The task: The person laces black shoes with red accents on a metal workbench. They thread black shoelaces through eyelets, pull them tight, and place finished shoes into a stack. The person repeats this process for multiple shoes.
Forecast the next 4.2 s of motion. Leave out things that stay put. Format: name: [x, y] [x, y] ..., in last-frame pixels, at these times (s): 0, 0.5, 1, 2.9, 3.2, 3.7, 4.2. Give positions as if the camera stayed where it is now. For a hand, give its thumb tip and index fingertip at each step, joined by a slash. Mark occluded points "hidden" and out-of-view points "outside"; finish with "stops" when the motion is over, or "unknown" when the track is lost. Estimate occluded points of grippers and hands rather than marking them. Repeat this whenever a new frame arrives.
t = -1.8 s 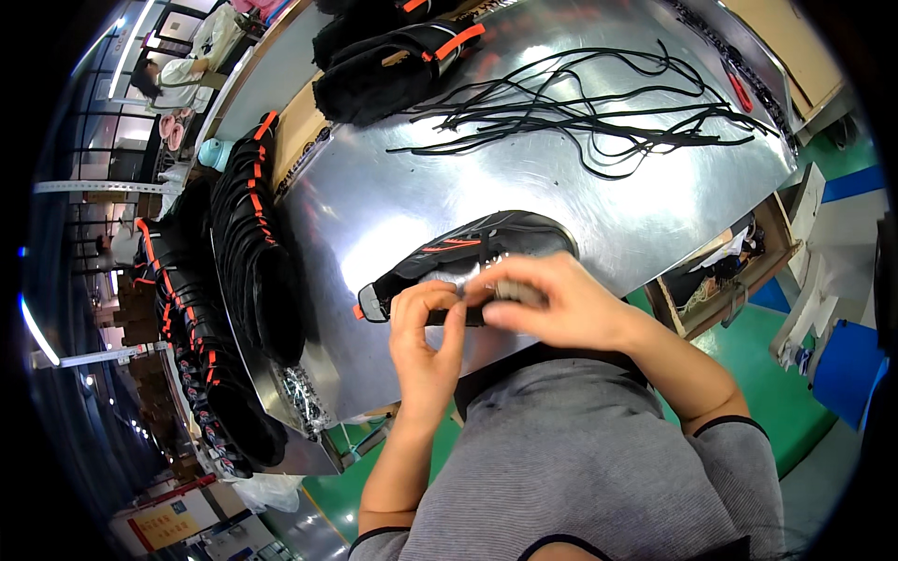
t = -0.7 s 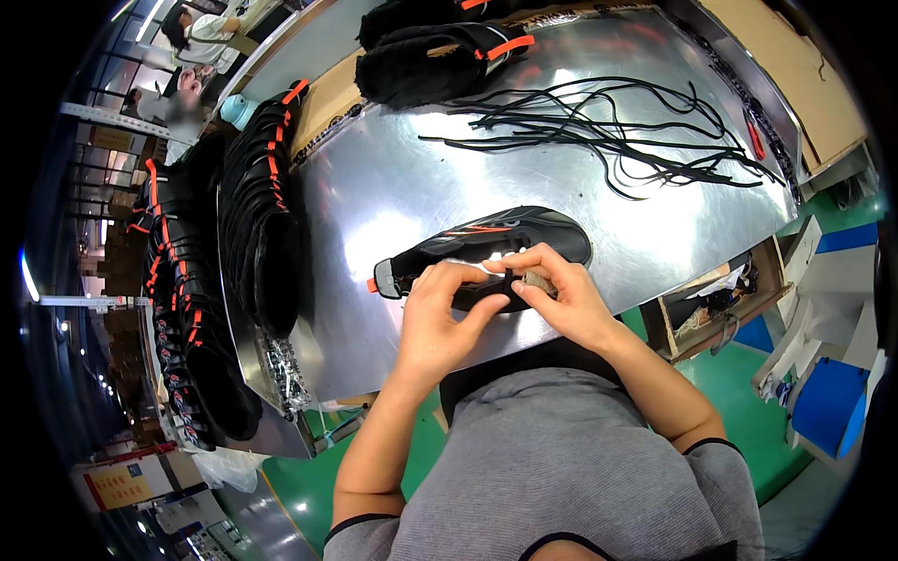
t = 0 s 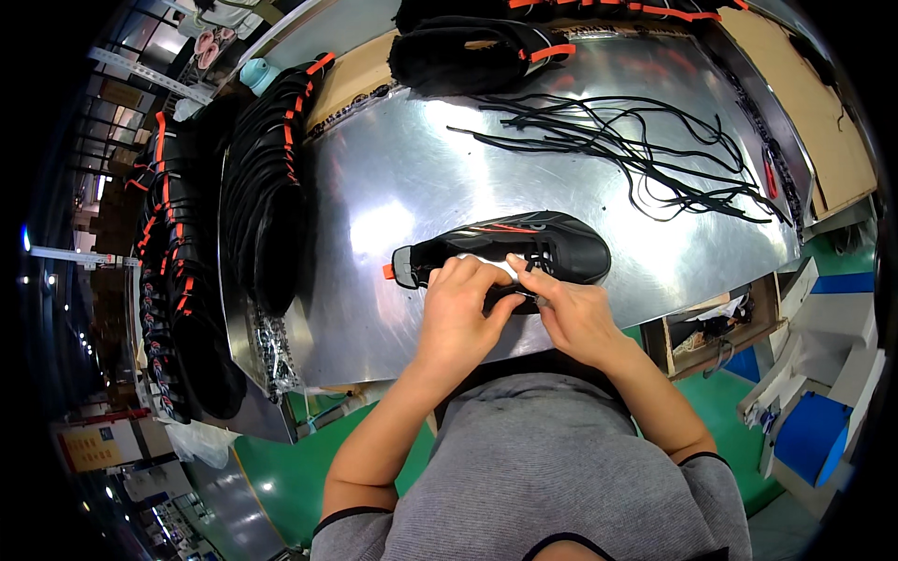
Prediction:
black shoe upper with red accents: [502, 250] [508, 248] [508, 249] [521, 252] [511, 283] stops
lacing hook tool: [540, 297] [574, 301] [554, 303] [536, 289] [584, 262] [570, 266] [556, 312]
black shoelace: [537, 258] [547, 260] [546, 263] [539, 324] [559, 300] [547, 303] [537, 317]
left hand: [516, 297]/[502, 282] [522, 297]/[511, 283] [525, 300]/[513, 294] [510, 327]/[509, 313] [526, 348]/[529, 335] [515, 316]/[510, 275] [514, 296]/[504, 262]
right hand: [545, 298]/[526, 270] [555, 306]/[565, 277] [549, 303]/[559, 298] [536, 302]/[546, 292] [567, 263]/[577, 250] [546, 274]/[549, 261] [550, 318]/[530, 288]

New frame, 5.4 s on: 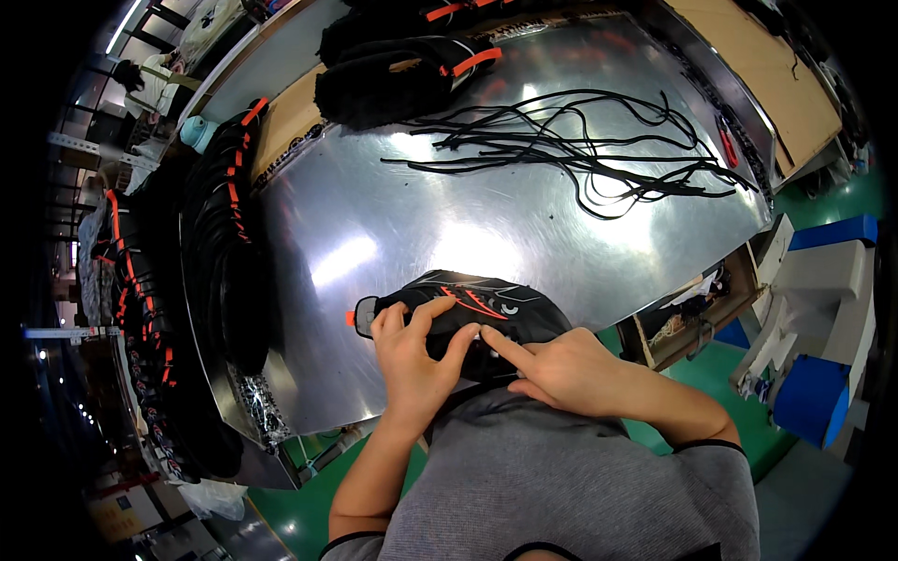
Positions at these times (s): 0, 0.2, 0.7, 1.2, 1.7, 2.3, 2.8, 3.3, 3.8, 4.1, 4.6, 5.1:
black shoe upper with red accents: [466, 316] [463, 315] [454, 314] [452, 311] [438, 295] [472, 301] [453, 294] [448, 272] [439, 255] [445, 275] [432, 273] [429, 271]
lacing hook tool: hidden hidden [506, 322] [491, 319] hidden hidden hidden [557, 321] [523, 297] [514, 391] [501, 281] [509, 278]
black shoelace: [494, 356] [493, 355] [499, 347] [494, 349] hidden hidden [487, 309] [471, 282] [459, 272] [485, 364] [471, 272] [470, 273]
left hand: [466, 328]/[447, 304] [466, 329]/[445, 305] [469, 335]/[446, 307] [471, 337]/[449, 309] [473, 334]/[468, 299] [460, 301]/[445, 276] [426, 318]/[415, 281] [458, 314]/[452, 307] [452, 305]/[447, 304] [447, 311]/[442, 297] [451, 313]/[447, 293] [459, 306]/[446, 299]
right hand: [514, 392]/[487, 331] [514, 391]/[485, 332] [510, 334]/[518, 320] [498, 331]/[507, 318] [495, 319]/[493, 292] [512, 275]/[508, 266] [493, 256]/[494, 244] [540, 334]/[538, 327] [489, 318]/[494, 302] [492, 394]/[492, 384] [472, 284]/[472, 262] [483, 285]/[486, 262]

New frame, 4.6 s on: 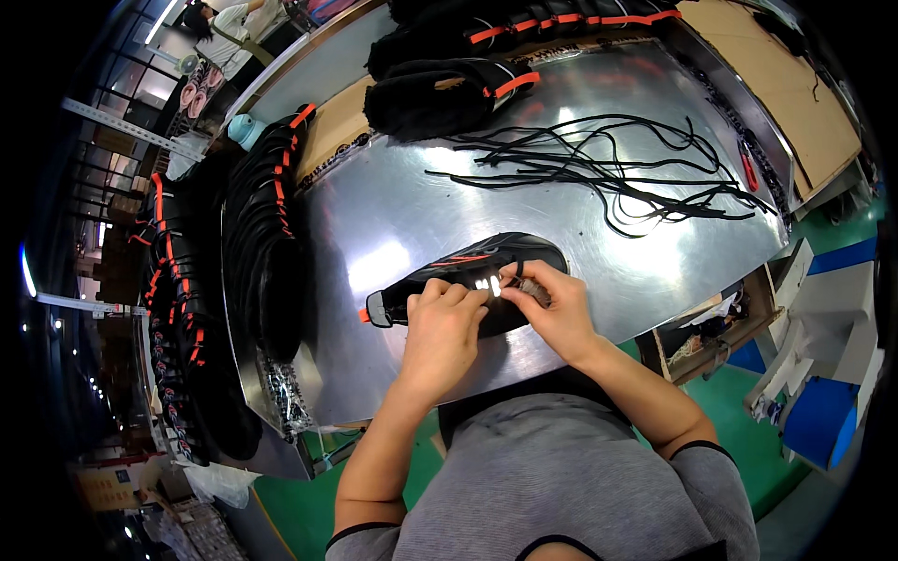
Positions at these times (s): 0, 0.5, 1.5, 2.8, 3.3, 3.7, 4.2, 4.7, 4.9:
black shoe upper with red accents: [469, 278] [467, 276] [479, 286] [477, 307] [460, 310] [465, 307] [457, 295] [470, 297] [473, 298]
lacing hook tool: [532, 289] [539, 287] [505, 324] [538, 370] [500, 290] [504, 313] hidden hidden hidden
black shoelace: [505, 279] [504, 280] [493, 297] [495, 321] [488, 323] [497, 337] [500, 325] [503, 313] [505, 310]
left hand: [483, 316]/[481, 297] [491, 311]/[480, 303] [495, 331]/[489, 324] [472, 321]/[456, 283] [482, 314]/[459, 296] [484, 320]/[462, 298] [465, 322]/[465, 299] [471, 305]/[452, 267] [475, 300]/[450, 258]
right hand: [506, 290]/[507, 270] [516, 292]/[519, 270] [506, 322]/[515, 314] [518, 375]/[508, 369] [483, 300]/[483, 290] [511, 318]/[518, 299] [484, 325]/[481, 293] [518, 285]/[517, 273] [514, 285]/[513, 273]

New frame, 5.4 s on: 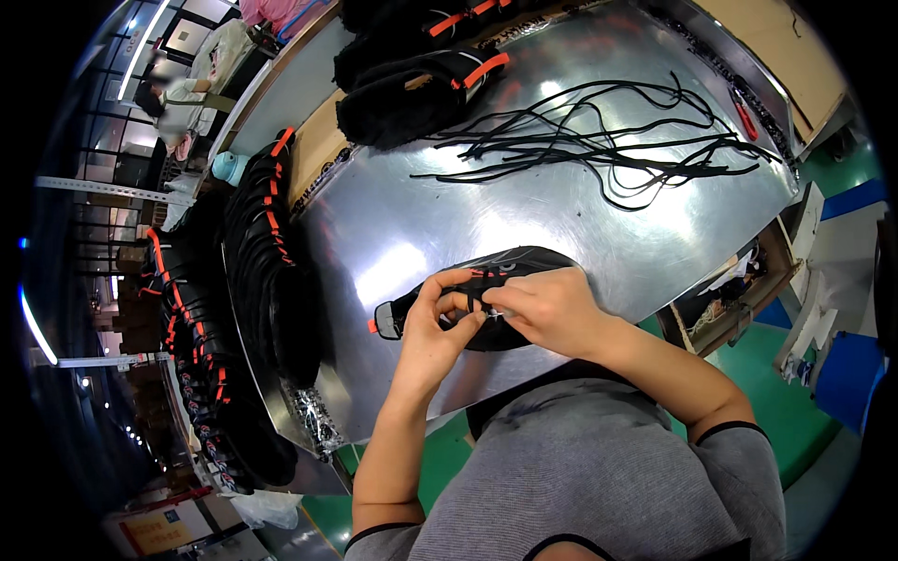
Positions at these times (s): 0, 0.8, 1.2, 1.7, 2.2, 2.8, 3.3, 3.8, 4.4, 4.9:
black shoe upper with red accents: [474, 290] [478, 275] [473, 272] [474, 272] [474, 273] [475, 279] [491, 309] [495, 306] [483, 323] [349, 400]
lacing hook tool: hidden [574, 308] [538, 284] [525, 305] [518, 313] hidden hidden hidden hidden hidden
black shoelace: [480, 302] [499, 272] [500, 271] [499, 267] [493, 270] [486, 277] [508, 306] [509, 302] [514, 310] [355, 404]
left hand: [478, 320]/[468, 278] [465, 324]/[447, 291] [473, 318]/[461, 302] [489, 309]/[470, 301] [489, 323]/[480, 311] [478, 333]/[478, 311] [484, 346]/[494, 343] [481, 350]/[481, 345] [454, 389]/[463, 360] [368, 350]/[344, 330]
right hand: [502, 310]/[494, 299] [546, 320]/[536, 314] [503, 299]/[507, 300] [517, 311]/[522, 297] [508, 307]/[516, 305] [501, 307]/[506, 294] [512, 247]/[512, 245] [512, 245]/[517, 244] [509, 251]/[508, 247] [460, 282]/[459, 278]

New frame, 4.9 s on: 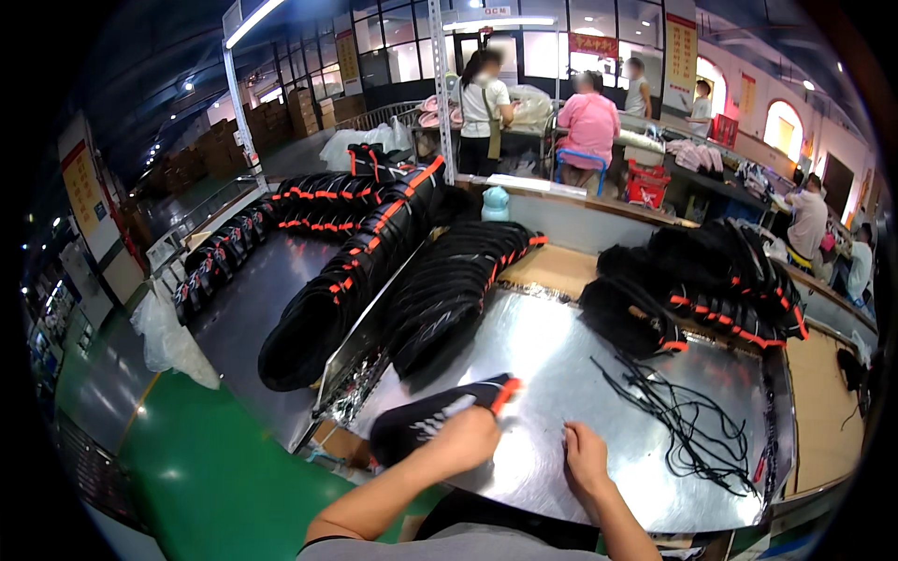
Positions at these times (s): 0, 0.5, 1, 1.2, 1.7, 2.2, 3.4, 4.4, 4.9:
black shoe upper with red accents: [432, 418] [425, 361] hidden hidden hidden hidden hidden hidden hidden
stack of black shoe uppers: [452, 292] [452, 292] [449, 292] [448, 299] [454, 301] [376, 251] [358, 204] [367, 202] [362, 193]
left hand: [491, 410]/[489, 384] [476, 326]/[461, 314] [488, 300]/[469, 294] [485, 303]/[469, 296] [493, 307]/[488, 301] [426, 283]/[426, 263] [339, 196]/[351, 200] [386, 203]/[365, 202] [468, 361]/[473, 347]
right hand: [568, 432]/[565, 429] [569, 439]/[569, 424] [521, 270]/[541, 248] [514, 257]/[536, 234] [543, 261]/[544, 234] [518, 165]/[523, 123] [435, 146]/[440, 118] [459, 173]/[461, 140] [570, 414]/[570, 401]

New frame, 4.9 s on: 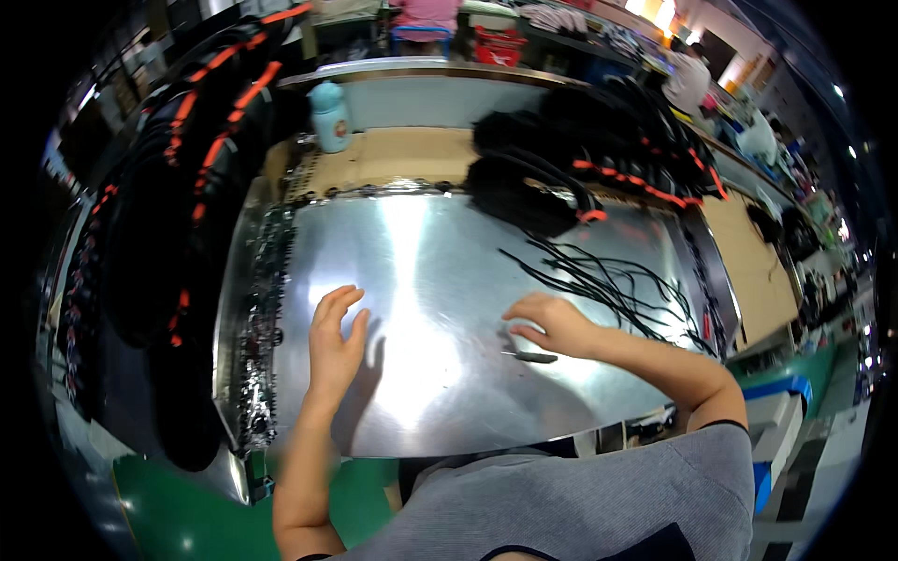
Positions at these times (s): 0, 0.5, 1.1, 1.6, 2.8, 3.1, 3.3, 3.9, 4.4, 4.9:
lacing hook tool: [533, 358] [539, 356] [623, 344] [592, 276] hidden hidden hidden [580, 366] [570, 371] [592, 345]
black shoe upper with red accents: [528, 194] [528, 194] [511, 193] [407, 254] [481, 364] [512, 368] [482, 376] [496, 341] [504, 349] [502, 377]
black shoe upper with red accents: hidden hidden [513, 207] [404, 275] [459, 242] stops
black shoelace: hidden hidden hidden [591, 273] [830, 390] [663, 406] [558, 415] [567, 411] [561, 410] [550, 426]
left hand: [363, 311]/[362, 291] [530, 274]/[520, 252] [559, 205]/[547, 214] [485, 249]/[452, 233] [392, 362]/[395, 349] [491, 375]/[487, 366] [499, 348]/[476, 372] [527, 352]/[532, 348] [537, 361]/[533, 351] [546, 378]/[543, 369]
right hand: [509, 332]/[503, 315] [543, 361]/[537, 348] [617, 347]/[615, 338] [587, 280]/[586, 275] [863, 347]/[866, 327] [715, 356]/[714, 349] [556, 344]/[553, 343] [560, 366]/[573, 351] [563, 374]/[570, 359] [557, 367]/[565, 355]

